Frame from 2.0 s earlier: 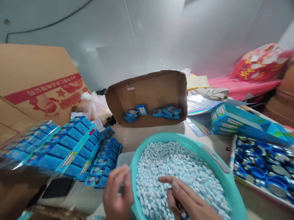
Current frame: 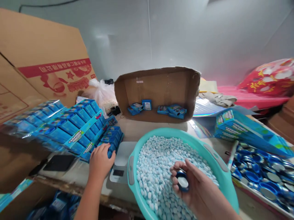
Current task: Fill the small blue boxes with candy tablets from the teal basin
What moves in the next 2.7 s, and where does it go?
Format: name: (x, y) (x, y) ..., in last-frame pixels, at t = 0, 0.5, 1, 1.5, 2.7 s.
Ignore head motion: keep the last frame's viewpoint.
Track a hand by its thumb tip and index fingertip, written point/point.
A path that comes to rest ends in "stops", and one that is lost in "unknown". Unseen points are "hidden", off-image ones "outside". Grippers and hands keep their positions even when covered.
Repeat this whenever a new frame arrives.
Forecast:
bunch of round blue lids: hidden (181, 183) (180, 182) (183, 183) (179, 176)
left hand: (112, 151)/(111, 146) (190, 205)/(189, 186) (166, 180)/(171, 174) (104, 152)/(96, 158) (175, 187)/(191, 184)

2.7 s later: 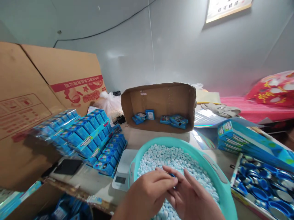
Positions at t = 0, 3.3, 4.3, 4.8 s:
small blue candy tin: (179, 120) hidden (175, 120) (162, 164)
blue cardboard display tray: (253, 138) (176, 152) (105, 151) (105, 151)
left hand: (169, 188)/(183, 186) (144, 197)/(134, 190) (98, 170)/(92, 160) (143, 168)/(137, 148)
right hand: (182, 167)/(166, 167) (183, 179)/(176, 179) (172, 122)/(172, 118) (171, 183)/(153, 165)

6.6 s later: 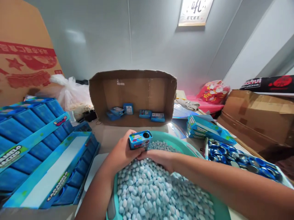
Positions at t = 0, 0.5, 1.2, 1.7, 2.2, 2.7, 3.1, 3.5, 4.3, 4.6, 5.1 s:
small blue candy tin: (141, 141) (141, 142) (147, 151) (147, 152) (147, 152) (147, 153) (147, 153) (147, 153) (139, 143) (135, 137) (131, 135)
handful of candy tablets: hidden (161, 152) (159, 134) (157, 138) (157, 137) (157, 143) (157, 143) (157, 149) hidden hidden hidden
left hand: (143, 149)/(139, 138) (144, 152)/(137, 135) (148, 165)/(145, 147) (148, 165)/(146, 146) (148, 165)/(146, 146) (148, 166)/(146, 147) (148, 166)/(148, 142) (148, 166)/(151, 144) (144, 153)/(138, 140) (141, 143)/(130, 132) (139, 139)/(126, 128)
right hand: (140, 157)/(142, 156) (152, 138)/(150, 144) (155, 121)/(156, 125) (153, 127)/(154, 134) (153, 126)/(152, 133) (158, 120)/(150, 139) (157, 120)/(146, 128) (157, 123)/(142, 129) (145, 138)/(146, 132) (149, 133)/(149, 139) (144, 180)/(141, 160)

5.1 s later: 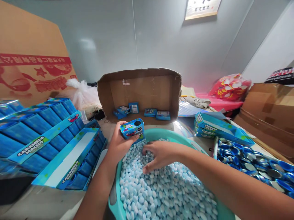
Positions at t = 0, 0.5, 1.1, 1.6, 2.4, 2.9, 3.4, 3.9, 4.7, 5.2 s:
small blue candy tin: (133, 130) (135, 132) (140, 135) (149, 149) (149, 149) (147, 148) (147, 150) (148, 150) (147, 147) (140, 139)
handful of candy tablets: hidden hidden (153, 152) (163, 135) (154, 138) (151, 143) (152, 142) (154, 145) (152, 142) (145, 131)
left hand: (140, 135)/(128, 124) (142, 137)/(131, 126) (146, 145)/(137, 131) (149, 163)/(148, 144) (149, 162)/(149, 144) (149, 161)/(149, 142) (149, 162)/(147, 142) (150, 165)/(149, 137) (148, 159)/(145, 141) (147, 147)/(137, 134)
right hand: (144, 173)/(143, 155) (155, 203)/(142, 165) (147, 163)/(147, 163) (155, 127)/(159, 129) (150, 128)/(152, 131) (149, 128)/(151, 136) (151, 127)/(153, 142) (154, 121)/(149, 130) (159, 117)/(149, 130) (147, 127)/(145, 128)

